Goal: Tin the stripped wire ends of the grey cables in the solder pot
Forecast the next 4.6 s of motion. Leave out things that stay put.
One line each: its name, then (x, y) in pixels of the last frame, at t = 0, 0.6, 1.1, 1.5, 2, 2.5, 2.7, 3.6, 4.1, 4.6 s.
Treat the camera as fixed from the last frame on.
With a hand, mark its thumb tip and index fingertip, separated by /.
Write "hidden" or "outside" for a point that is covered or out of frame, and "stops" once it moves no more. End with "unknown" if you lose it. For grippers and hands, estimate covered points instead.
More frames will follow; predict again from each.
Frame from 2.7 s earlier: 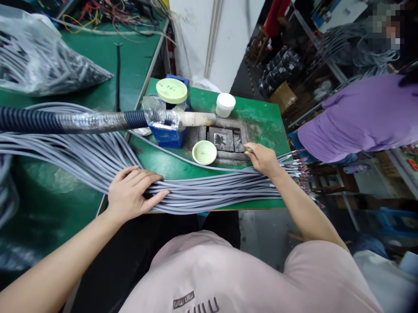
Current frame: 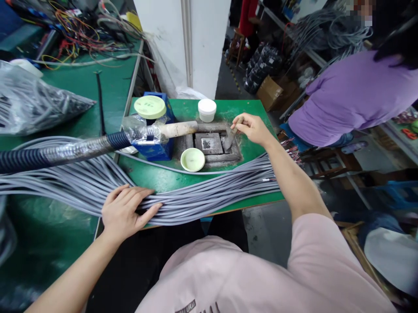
grey cable with stripped wire ends: hidden hidden hidden hidden (255, 216) (216, 265) (209, 275) (213, 277) (209, 272) (210, 275)
left hand: (158, 202)/(154, 192) (167, 236)/(179, 222) outside/(233, 289) (235, 211)/(236, 202) (245, 221)/(243, 217) (226, 221)/(228, 212) (225, 219)/(225, 215) (222, 217)/(220, 217) (219, 212)/(218, 213) (225, 223)/(225, 223)
right hand: (235, 126)/(234, 125) (228, 119)/(229, 111) (277, 177)/(270, 170) (246, 232)/(241, 227) (291, 208)/(277, 203) (246, 233)/(239, 236) (229, 241)/(224, 244) (228, 228)/(225, 233) (223, 230)/(223, 235) (227, 226)/(215, 216)

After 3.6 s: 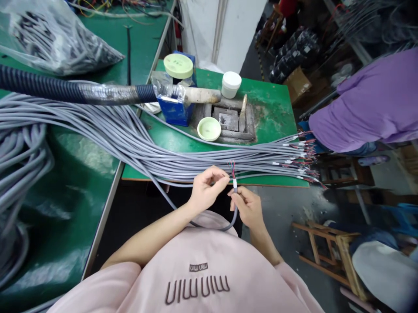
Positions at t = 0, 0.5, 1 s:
right hand: (232, 193)/(229, 197) (228, 193)/(226, 199) (233, 188)/(223, 181)

